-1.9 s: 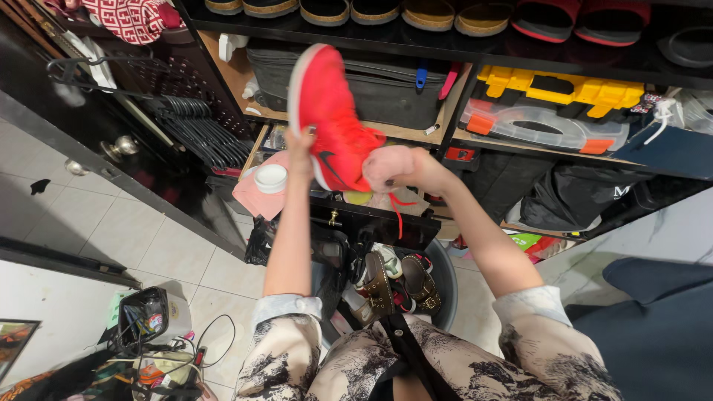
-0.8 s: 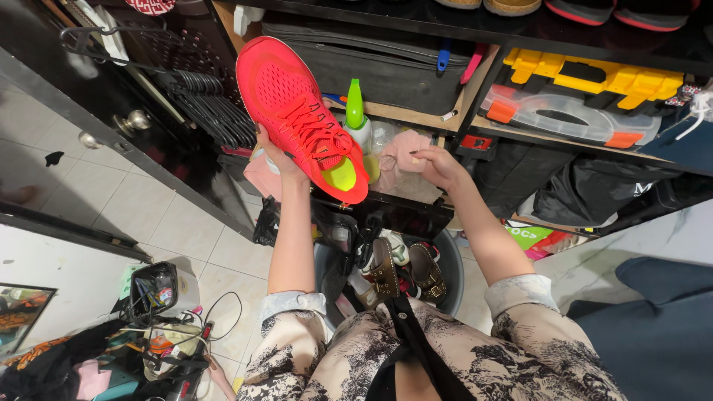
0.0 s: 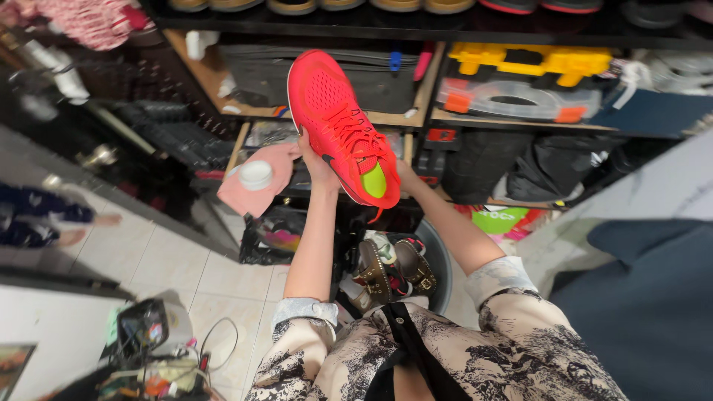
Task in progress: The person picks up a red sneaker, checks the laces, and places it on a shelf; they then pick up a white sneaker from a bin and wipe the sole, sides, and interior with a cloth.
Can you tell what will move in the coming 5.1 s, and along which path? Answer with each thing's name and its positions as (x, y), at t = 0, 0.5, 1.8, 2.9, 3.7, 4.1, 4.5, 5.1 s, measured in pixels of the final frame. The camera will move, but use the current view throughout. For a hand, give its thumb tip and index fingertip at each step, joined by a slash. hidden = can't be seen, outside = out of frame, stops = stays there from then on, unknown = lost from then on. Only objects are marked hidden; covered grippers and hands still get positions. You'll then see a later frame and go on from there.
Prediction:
red sneaker: (343, 128) (446, 135) (500, 212) (564, 318) (474, 230) (430, 230) (456, 285) (462, 354)
left hand: (303, 128)/(333, 110) (412, 123)/(435, 118) (478, 175)/(510, 183) (529, 269)/(562, 275) (436, 215)/(460, 199) (411, 199)/(445, 204) (444, 288)/(454, 250) (442, 343)/(474, 329)
right hand: (373, 177)/(369, 155) (522, 141)/(473, 138) (623, 242)/(613, 220) outside/(559, 390) (473, 286)/(477, 289) (440, 273)/(441, 279) (457, 315)/(475, 331) (434, 371)/(444, 378)

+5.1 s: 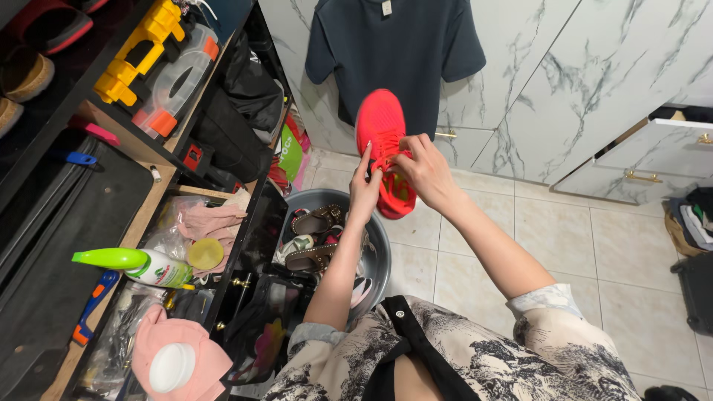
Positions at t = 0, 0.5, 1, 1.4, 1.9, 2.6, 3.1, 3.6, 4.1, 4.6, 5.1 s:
red sneaker: (384, 150) (406, 157) (404, 158) (407, 135) (411, 161) (400, 154) (399, 166) (385, 143) (399, 156) (372, 166) (397, 169)
left hand: (379, 171)/(370, 143) (397, 187)/(379, 145) (409, 185)/(409, 184) (397, 178)/(396, 173) (399, 229)/(408, 214) (400, 199)/(405, 183) (389, 200)/(365, 158) (397, 183)/(354, 156) (406, 198)/(380, 168) (385, 187)/(348, 175) (399, 205)/(347, 184)
right hand: (393, 170)/(397, 160) (418, 133)/(418, 142) (414, 137)/(414, 141) (417, 130)/(417, 134) (421, 142)/(421, 145) (412, 157)/(412, 158) (403, 171)/(404, 167) (416, 220)/(394, 200) (406, 214)/(397, 199) (403, 207)/(395, 195) (421, 173)/(420, 163)

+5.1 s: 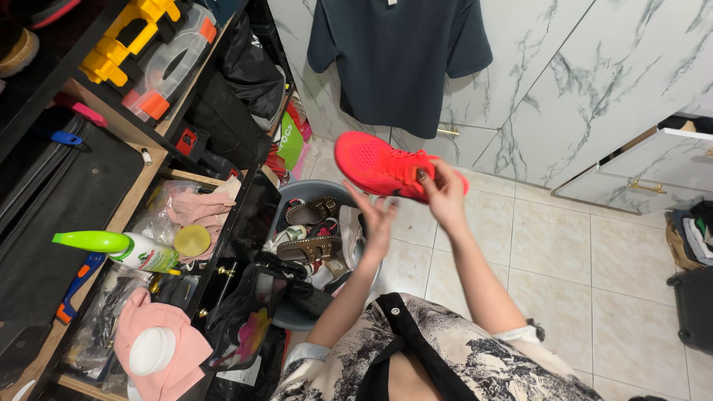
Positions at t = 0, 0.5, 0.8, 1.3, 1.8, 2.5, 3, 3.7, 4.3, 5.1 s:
left hand: (395, 204)/(344, 180) (339, 174)/(349, 166) (333, 185)/(331, 169) (327, 184)/(328, 167) (340, 178)/(330, 162) (342, 201)/(329, 183) (323, 193)/(316, 176) (334, 198)/(325, 182) (333, 196)/(324, 179) (323, 194)/(317, 179)
right hand: (420, 173)/(420, 163) (434, 165)/(429, 166) (429, 172)/(422, 170) (436, 169)/(427, 168) (426, 174)/(429, 169) (413, 183)/(414, 172) (422, 181)/(417, 181) (414, 178)/(416, 176) (417, 179)/(412, 170) (408, 187)/(408, 183)

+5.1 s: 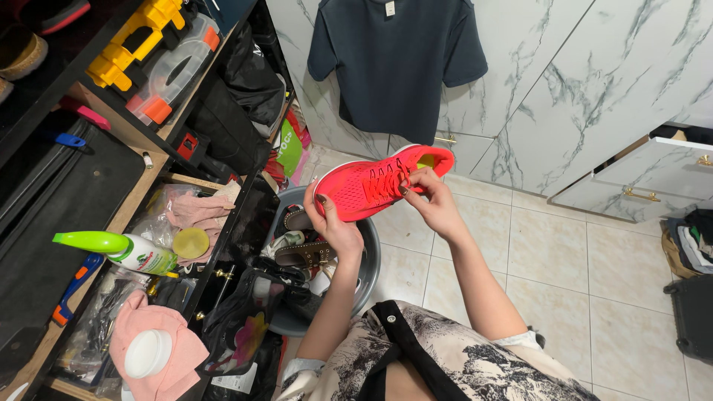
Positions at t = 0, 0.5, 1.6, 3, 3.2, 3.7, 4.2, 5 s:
red sneaker: (382, 183) (373, 187) (315, 170) outside outside outside outside outside
left hand: (321, 198)/(315, 184) (303, 181)/(301, 170) (331, 196)/(298, 181) outside outside outside outside outside
right hand: (404, 193)/(404, 189) (449, 169)/(453, 162) (352, 235)/(369, 177) outside outside outside outside outside

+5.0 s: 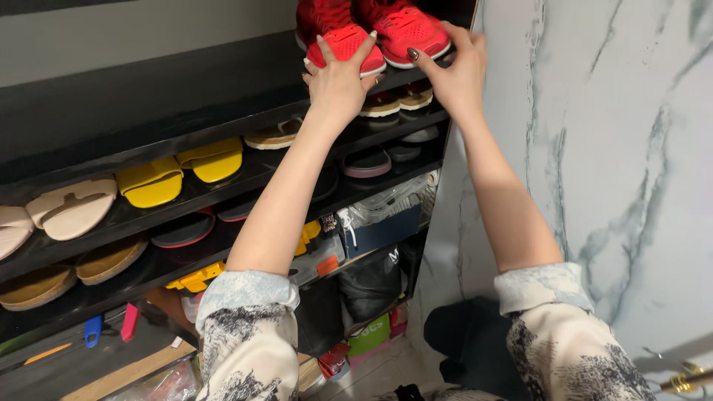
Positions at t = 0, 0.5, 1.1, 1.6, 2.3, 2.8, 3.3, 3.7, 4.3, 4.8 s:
red sneaker: (403, 28) (389, 22) (402, 42) hidden hidden hidden hidden hidden hidden hidden
red sneaker: (340, 33) (343, 30) (347, 61) hidden hidden hidden hidden hidden hidden hidden
left hand: (380, 78)/(372, 34) (387, 70)/(378, 33) (360, 149)/(351, 116) (242, 343)/(234, 333) outside outside outside outside outside outside
right hand: (417, 58)/(445, 29) (395, 57)/(407, 39) (440, 89)/(435, 74) (357, 217)/(348, 215) outside/(285, 393) outside outside outside outside outside

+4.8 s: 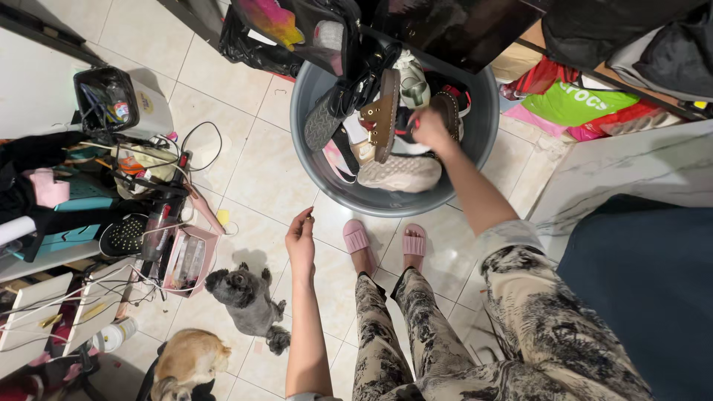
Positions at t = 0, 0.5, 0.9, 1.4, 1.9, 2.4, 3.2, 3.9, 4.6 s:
small black and red shoe: (408, 126) (395, 128) (352, 171) (367, 179) stops
white sneaker with green-red stripe: (360, 136) (360, 136) (360, 136) (352, 124) (354, 122) (369, 97) (338, 159) (338, 107) outside
white sneaker with green-red stripe: (411, 81) (411, 81) (411, 81) (401, 77) (402, 74) (466, 79) (538, 173) (518, 105) (426, 1)
left hand: (309, 218)/(312, 208) (352, 200)/(349, 186) (361, 189)/(355, 178) (354, 141)/(351, 119) (366, 119)/(360, 109) (382, 98)/(361, 87) (344, 239)/(334, 232) (355, 231)/(343, 224) (298, 120)/(281, 110)
right hand: (417, 127)/(411, 122) (406, 153)/(402, 147) (386, 191)/(379, 186) (405, 106)/(400, 75) (404, 80)/(409, 67) (468, 90)/(479, 75) (546, 222)/(553, 213) (537, 207)/(551, 204) (439, 130)/(448, 120)

